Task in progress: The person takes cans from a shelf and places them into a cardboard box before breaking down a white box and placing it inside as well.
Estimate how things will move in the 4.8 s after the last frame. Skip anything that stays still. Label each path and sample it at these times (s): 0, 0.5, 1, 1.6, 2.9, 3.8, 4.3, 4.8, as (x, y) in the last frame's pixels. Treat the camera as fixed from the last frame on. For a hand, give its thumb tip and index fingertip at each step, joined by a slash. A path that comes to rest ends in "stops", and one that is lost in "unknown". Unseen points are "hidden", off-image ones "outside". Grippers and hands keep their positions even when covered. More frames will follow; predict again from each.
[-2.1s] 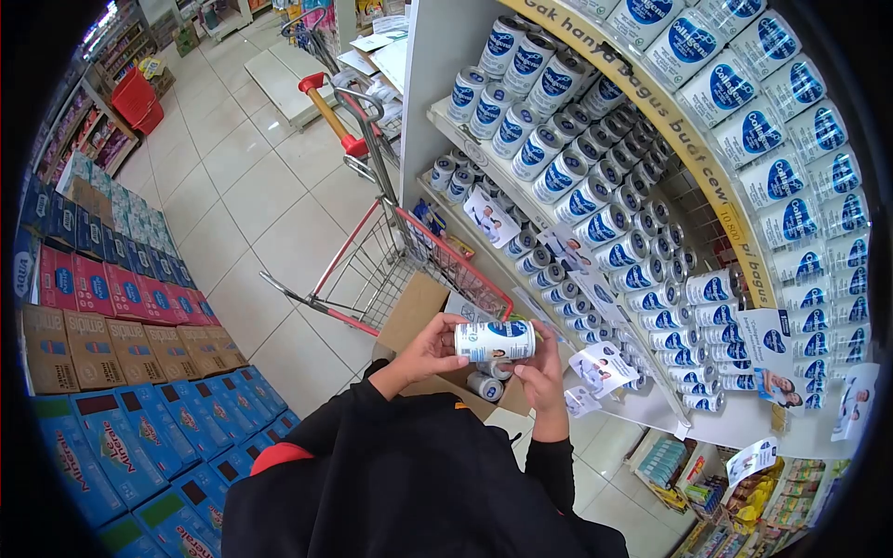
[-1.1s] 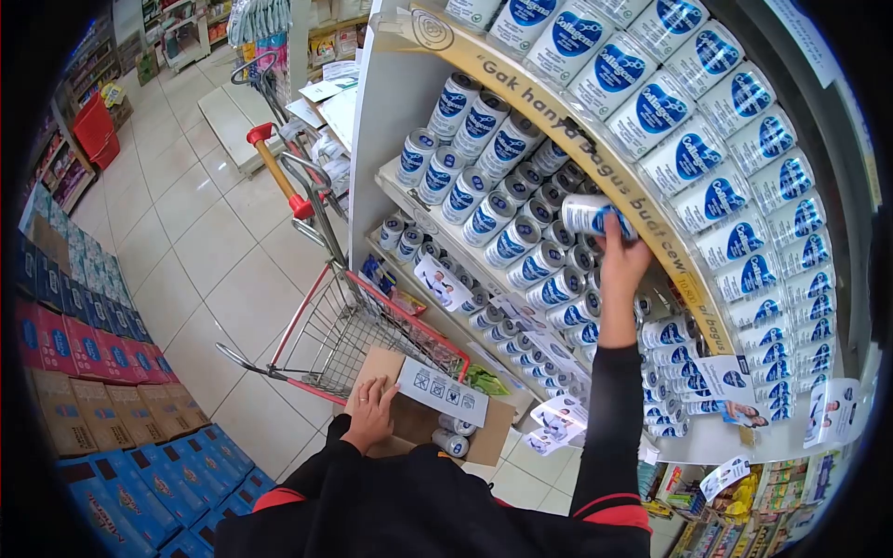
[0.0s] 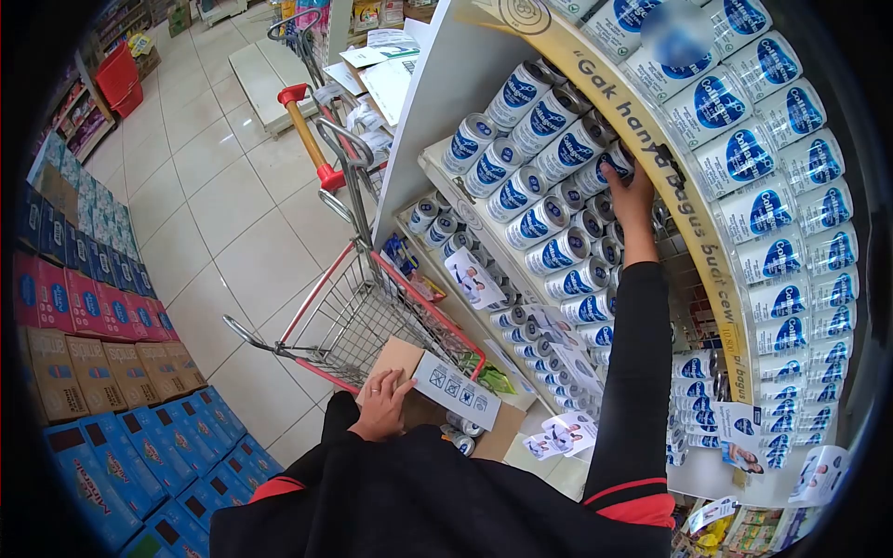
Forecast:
white and blue Collagena can: (459, 442) (459, 442) (459, 442) (454, 441) (471, 463) (482, 449) (599, 368) (621, 214)
left hand: (397, 408)/(412, 381) (398, 406)/(414, 383) (399, 411)/(413, 382) (400, 413)/(416, 384) (453, 431)/(464, 447) (467, 473)/(471, 432) (426, 448)/(434, 422) (411, 442)/(412, 430)
right hand: (605, 166)/(627, 148) (602, 168)/(626, 153) (617, 261)/(637, 241) (454, 446)/(474, 433) (494, 488)/(534, 467) (513, 459)/(528, 422) (612, 384)/(644, 364) (631, 213)/(650, 195)

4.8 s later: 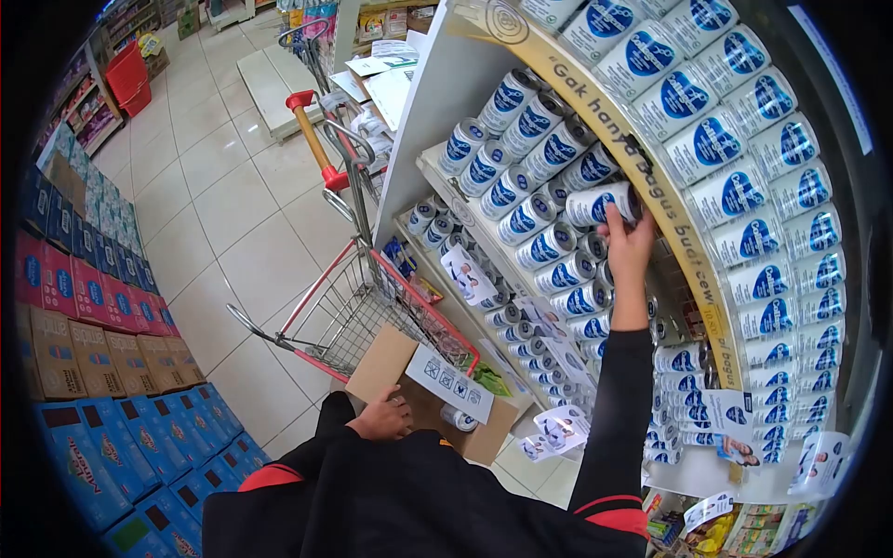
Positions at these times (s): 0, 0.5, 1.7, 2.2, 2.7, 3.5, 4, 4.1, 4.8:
white and blue Collagena can: (603, 206) (575, 181) stops
white and blue Collagena can: (459, 417) (459, 417) (459, 417) (460, 421) (464, 419) (466, 443) (446, 446) (448, 446) (467, 395)
open cardboard box with white printed exterior: (433, 400) (433, 400) (433, 400) (432, 408) (430, 403) (391, 334) stops
left hand: (405, 434)/(405, 422) (402, 420)/(403, 419) (402, 435)/(404, 423) (412, 444)/(403, 425) (410, 445)/(405, 427) (446, 414)/(453, 415) (417, 435)/(421, 411) (408, 427)/(414, 405) (389, 334)/(387, 326)
right hand: (611, 204)/(629, 189) (578, 174)/(597, 156) (542, 430)/(534, 417) (455, 435)/(473, 425) (458, 425)/(480, 413) (481, 470)/(497, 450) (450, 463)/(456, 443) (454, 463)/(460, 443) (475, 424)/(497, 402)

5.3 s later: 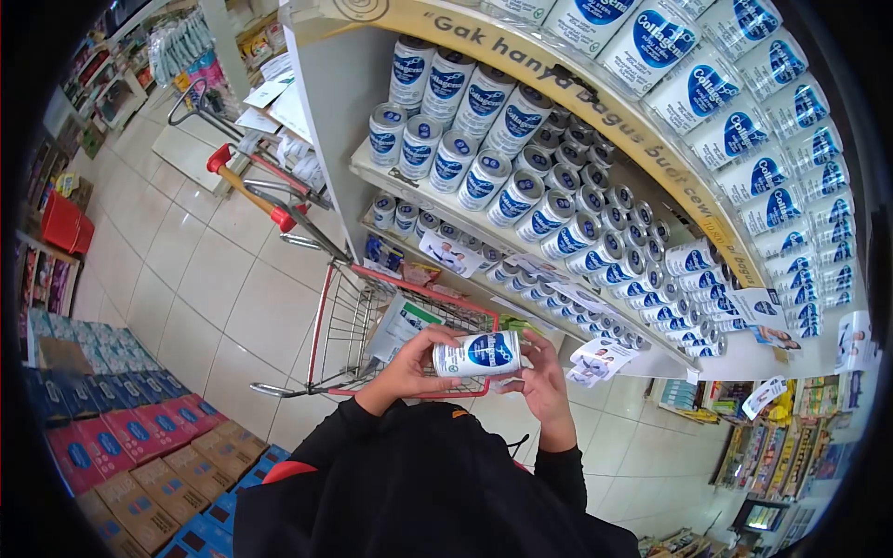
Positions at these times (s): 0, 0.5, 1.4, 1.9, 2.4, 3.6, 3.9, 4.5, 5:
white and blue Collagena can: (476, 354) (597, 282) (578, 86) hidden hidden hidden hidden hidden hidden
white and blue Collagena can: hidden hidden hidden hidden hidden (401, 343) (405, 343) (415, 340) (348, 347)
open cardboard box with white printed exterior: (409, 331) (409, 331) (409, 331) (409, 331) (409, 331) (419, 347) (425, 344) (430, 331) (388, 338)
left hand: (458, 382)/(456, 342) (481, 340)/(462, 292) (386, 447)/(365, 441) (383, 453)/(366, 447) (361, 412)/(349, 399) (372, 348)/(366, 343) (383, 346)/(371, 347) (399, 355)/(395, 359) (341, 365)/(345, 354)
right hand: (524, 371)/(526, 332) (623, 286)/(626, 262) (596, 89)/(597, 80) (574, 90)/(574, 76) (584, 132)/(582, 116) (467, 361)/(469, 346) (466, 357)/(472, 347) (474, 340)/(471, 325) (486, 339)/(480, 318)

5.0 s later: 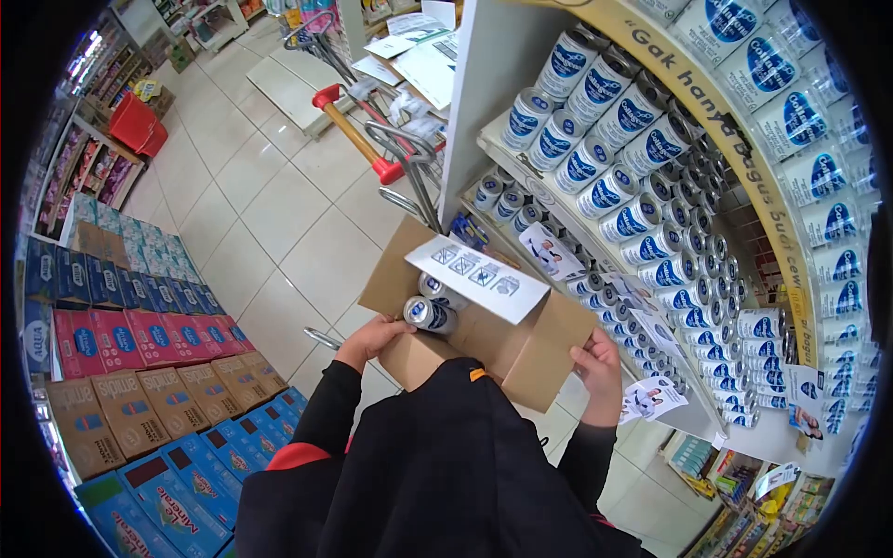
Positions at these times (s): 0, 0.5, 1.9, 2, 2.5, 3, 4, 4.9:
white and blue Collagena can: (428, 315) (368, 303) (662, 325) (716, 299) hidden hidden hidden hidden
white and blue Collagena can: (441, 289) (375, 270) (410, 287) (398, 297) (341, 329) (334, 325) (345, 320) (428, 287)
open cardboard box with white printed exterior: (472, 318) (432, 298) (460, 317) (447, 321) (392, 329) (384, 324) (396, 322) (475, 321)
left hand: (412, 331)/(417, 321) (367, 324)/(367, 310) (391, 342)/(384, 325) (387, 349)/(378, 336) (344, 380)/(335, 372) (338, 376)/(330, 372) (350, 371)/(341, 362) (404, 348)/(398, 329)
right hand: (575, 346)/(573, 324) (450, 329)/(437, 312) (717, 338)/(700, 317) (757, 314)/(751, 295) (726, 189)/(737, 184) (713, 157)/(724, 150) (713, 144)/(725, 134) (448, 336)/(462, 280)

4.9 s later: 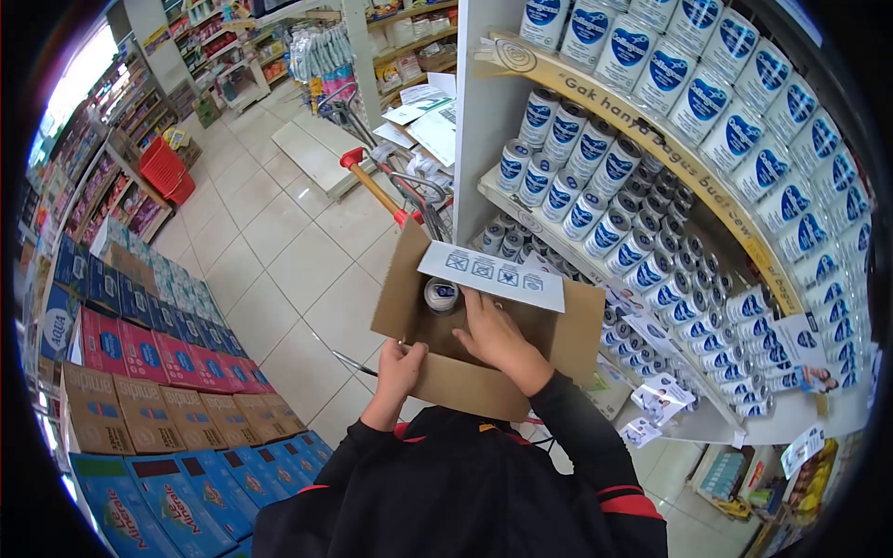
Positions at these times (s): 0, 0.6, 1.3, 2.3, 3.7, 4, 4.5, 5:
white and blue Collagena can: (442, 294) (466, 313) (664, 237) hidden hidden hidden hidden hidden
white and blue Collagena can: hidden hidden hidden (471, 330) (471, 330) (467, 331) (476, 356) (525, 326)
open cardboard box with white printed exterior: (481, 324) (494, 342) (427, 307) (365, 309) (296, 321) (270, 338) (274, 350) (283, 319)
left hand: (423, 344)/(417, 331) (434, 356)/(431, 343) (380, 343)/(376, 336) (331, 357)/(331, 357) (287, 379)/(293, 379) (274, 388)/(282, 379) (274, 398)/(281, 391) (279, 375)/(291, 367)
right hand: (459, 329)/(467, 280) (459, 331)/(471, 298) (678, 237)/(685, 231) (674, 164)/(681, 160) (476, 327)/(478, 324) (466, 329)/(467, 328) (477, 365)/(486, 351) (517, 341)/(530, 312)

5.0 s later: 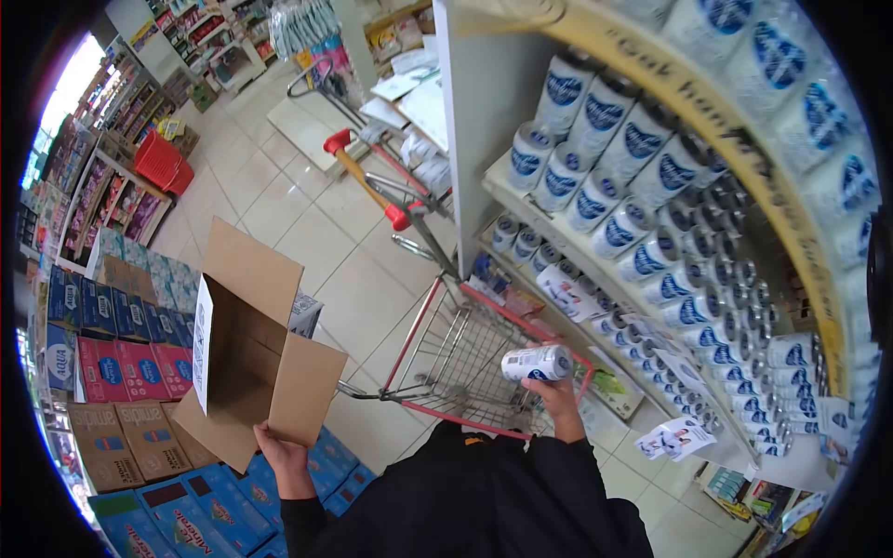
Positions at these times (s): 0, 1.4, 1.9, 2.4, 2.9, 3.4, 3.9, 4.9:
white and blue Collagena can: (537, 364) (709, 179) hidden hidden hidden hidden hidden hidden
open cardboard box with white printed exterior: (258, 356) (232, 357) (343, 330) (592, 446) (572, 452) (576, 478) (597, 475) (593, 455)
left hand: (261, 418)/(272, 408) (250, 436)/(258, 432) (290, 403)/(297, 399) (509, 425)/(510, 429) (481, 428)/(482, 426) (519, 462)/(499, 429) (552, 469)/(546, 453) (578, 484)/(560, 442)
right hand: (526, 383)/(544, 346) (692, 185)/(720, 169) (504, 441)/(535, 369) (649, 501)/(656, 465) (647, 507)/(651, 495) (656, 494)/(644, 488) (648, 483)/(667, 464) (608, 473)/(622, 458)

